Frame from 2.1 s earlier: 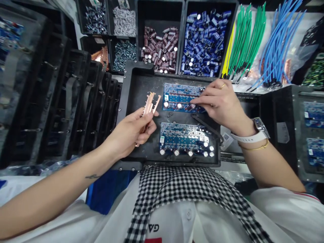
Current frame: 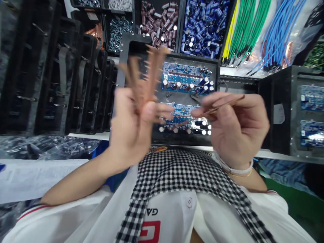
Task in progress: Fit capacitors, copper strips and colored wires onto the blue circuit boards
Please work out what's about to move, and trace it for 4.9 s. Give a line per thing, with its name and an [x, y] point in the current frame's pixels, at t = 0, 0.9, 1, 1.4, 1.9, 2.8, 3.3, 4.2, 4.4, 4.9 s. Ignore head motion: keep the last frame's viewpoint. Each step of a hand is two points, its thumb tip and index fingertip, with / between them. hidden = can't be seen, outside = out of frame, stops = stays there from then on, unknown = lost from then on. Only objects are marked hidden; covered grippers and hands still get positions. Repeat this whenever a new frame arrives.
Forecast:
bunch of copper strips: [144, 84] outside outside hidden hidden [118, 4] stops
copper strip: [222, 106] [194, 116] [227, 104] hidden hidden hidden hidden hidden hidden hidden
bunch of green, yellow and blue wires: hidden hidden hidden hidden hidden [258, 56] outside outside [201, 12] outside
right hand: [212, 114]/[204, 103] [191, 117]/[186, 118] [215, 105]/[210, 103] [246, 83]/[241, 83] [232, 51]/[233, 49] [268, 43]/[263, 44] outside [216, 33]/[215, 24] [210, 24]/[203, 5] [175, 51]/[179, 67]

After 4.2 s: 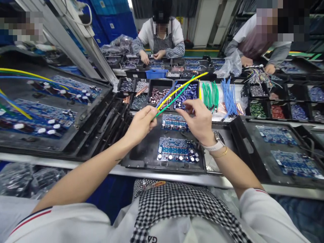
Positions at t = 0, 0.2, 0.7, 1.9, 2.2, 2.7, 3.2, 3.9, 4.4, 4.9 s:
bunch of green, yellow and blue wires: [175, 94] [175, 102] [166, 95] [164, 107] [162, 115] [163, 119] [163, 123] [164, 123] [159, 126] [157, 127]
left hand: [158, 109]/[157, 116] [158, 112]/[157, 119] [153, 105]/[153, 110] [148, 118]/[146, 123] [150, 122]/[150, 125] [153, 127]/[152, 129] [153, 136]/[152, 136] [150, 139]/[147, 142] [149, 138]/[146, 140] [146, 140]/[147, 141]
right hand: [179, 108]/[180, 105] [179, 104]/[177, 98] [168, 110]/[171, 117] [180, 105]/[180, 104] [174, 116]/[180, 120] [175, 117]/[177, 121] [180, 113]/[181, 117] [181, 117]/[182, 120] [194, 106]/[194, 107] [207, 103]/[207, 103]

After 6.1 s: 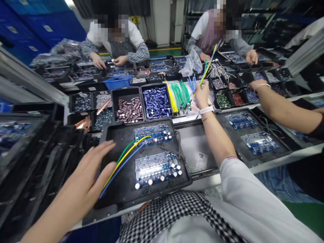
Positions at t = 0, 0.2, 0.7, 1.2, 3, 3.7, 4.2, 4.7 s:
bunch of green, yellow and blue wires: [205, 73] [184, 78] [139, 117] [136, 138] [137, 148] [136, 149] [135, 155] [138, 151]
left hand: [114, 164]/[120, 144] [158, 131]/[148, 104] [138, 144]/[133, 155] [98, 130]/[110, 146] unknown
right hand: [198, 82]/[197, 82] [174, 88]/[173, 88] [169, 137]/[174, 115] [160, 147]/[160, 145] [155, 170]/[156, 168] [160, 158]/[163, 151] [161, 158]/[165, 159] [162, 163]/[165, 164]

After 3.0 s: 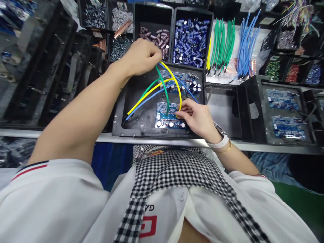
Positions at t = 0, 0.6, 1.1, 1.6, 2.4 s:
bunch of green, yellow and blue wires: [169, 78] [168, 80] [168, 82] [168, 83] [161, 94]
right hand: [176, 113]/[178, 111] [186, 103]/[191, 97] [192, 100]/[193, 105] [190, 106]/[190, 110] [178, 114]/[180, 113]

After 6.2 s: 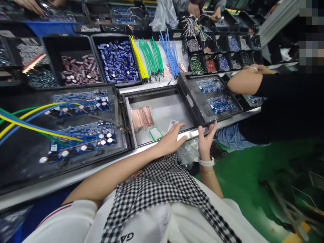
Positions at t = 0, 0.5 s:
black tray with two blue circuit boards: [210, 97] [188, 105]
left hand: [186, 137]/[186, 126] [177, 135]/[171, 116]
right hand: [201, 129]/[216, 122] [185, 149]/[189, 132]

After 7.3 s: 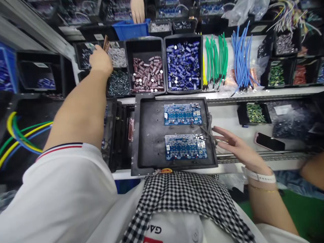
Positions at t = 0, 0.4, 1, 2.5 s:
bunch of copper strips: [106, 46] [124, 49] [154, 113] [155, 120]
copper strip: hidden hidden [189, 116] [179, 117]
left hand: [108, 58]/[98, 51] [129, 60]/[129, 67] [165, 119]/[164, 124] [158, 126]/[158, 130]
right hand: [218, 144]/[215, 129] [205, 109]/[201, 102] [189, 103]/[184, 104] [189, 116]/[183, 120]

